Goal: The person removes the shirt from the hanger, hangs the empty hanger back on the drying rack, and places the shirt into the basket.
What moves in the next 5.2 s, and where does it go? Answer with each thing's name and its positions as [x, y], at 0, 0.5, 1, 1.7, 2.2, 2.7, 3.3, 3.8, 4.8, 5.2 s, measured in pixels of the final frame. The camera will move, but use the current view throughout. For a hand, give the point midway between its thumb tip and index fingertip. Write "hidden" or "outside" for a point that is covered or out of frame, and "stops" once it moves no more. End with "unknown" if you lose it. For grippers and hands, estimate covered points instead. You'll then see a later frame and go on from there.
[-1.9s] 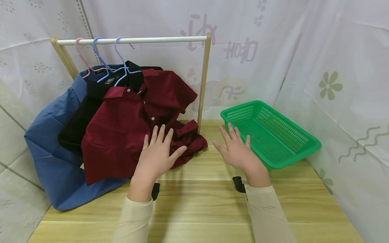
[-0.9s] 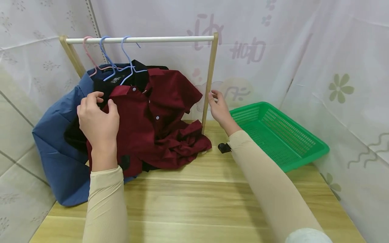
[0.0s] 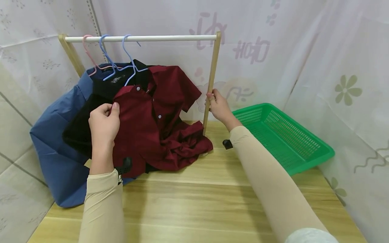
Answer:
dark red shirt: [150, 124] [152, 120] [155, 123] [158, 137] [162, 142] [164, 142] [172, 149] [182, 160] [188, 168] [192, 169]
light blue hanger: [135, 73] [136, 67] [137, 71] [154, 93] [165, 100] [167, 98] [176, 108] [191, 130] [207, 143] [213, 146]
left hand: [123, 105] [121, 99] [118, 107] [116, 124] [121, 126] [125, 124] [141, 130] [159, 146] [172, 154] [177, 155]
right hand: [214, 93] [214, 93] [214, 93] [217, 87] [215, 100] [219, 100] [227, 114] [238, 138] [234, 148] [237, 146]

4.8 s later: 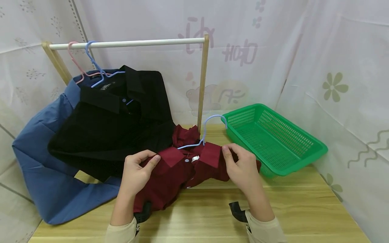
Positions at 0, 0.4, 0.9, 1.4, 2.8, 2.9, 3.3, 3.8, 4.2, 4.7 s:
light blue hanger: [201, 145] [207, 147] [202, 145] [200, 144] [220, 145] [223, 144] [228, 140] [208, 148] [201, 154] [195, 156]
right hand: [229, 149] [232, 146] [235, 152] [234, 154] [246, 152] [249, 151] [250, 148] [236, 152] [229, 155] [224, 155]

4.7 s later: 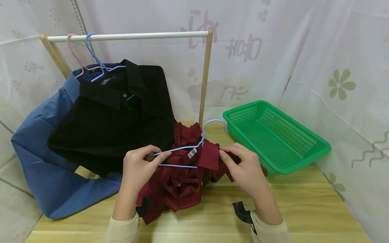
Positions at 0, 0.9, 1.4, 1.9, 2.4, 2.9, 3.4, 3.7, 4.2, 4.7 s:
light blue hanger: [197, 154] [205, 154] [207, 156] [206, 157] [202, 156] [197, 154] [190, 151] [183, 151] [170, 150] [166, 150]
left hand: [173, 156] [180, 156] [180, 159] [176, 161] [170, 159] [165, 157] [158, 154] [151, 154] [139, 155] [135, 157]
right hand: [227, 153] [222, 149] [224, 156] [224, 158] [225, 157] [226, 156] [231, 154] [233, 155] [240, 151] [245, 148]

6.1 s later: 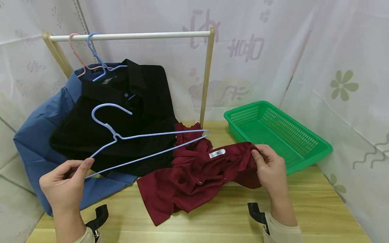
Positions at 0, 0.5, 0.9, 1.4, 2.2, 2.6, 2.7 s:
light blue hanger: [123, 150] [123, 146] [126, 145] [132, 132] [133, 99] [135, 80] hidden
left hand: [98, 163] [93, 162] [96, 162] [102, 154] [99, 117] [101, 96] unknown
right hand: [256, 150] [243, 153] [238, 157] [230, 163] [218, 108] [214, 92] unknown

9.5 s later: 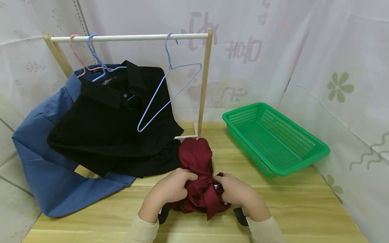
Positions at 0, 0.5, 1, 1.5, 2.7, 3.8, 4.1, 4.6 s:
dark red shirt: [199, 182] [190, 189] [190, 188] [193, 193] [187, 191] [190, 195] stops
left hand: [196, 189] [181, 194] [197, 194] [191, 196] [186, 184] [191, 201] stops
right hand: [223, 188] [210, 188] [201, 183] [206, 194] [196, 187] [204, 200] stops

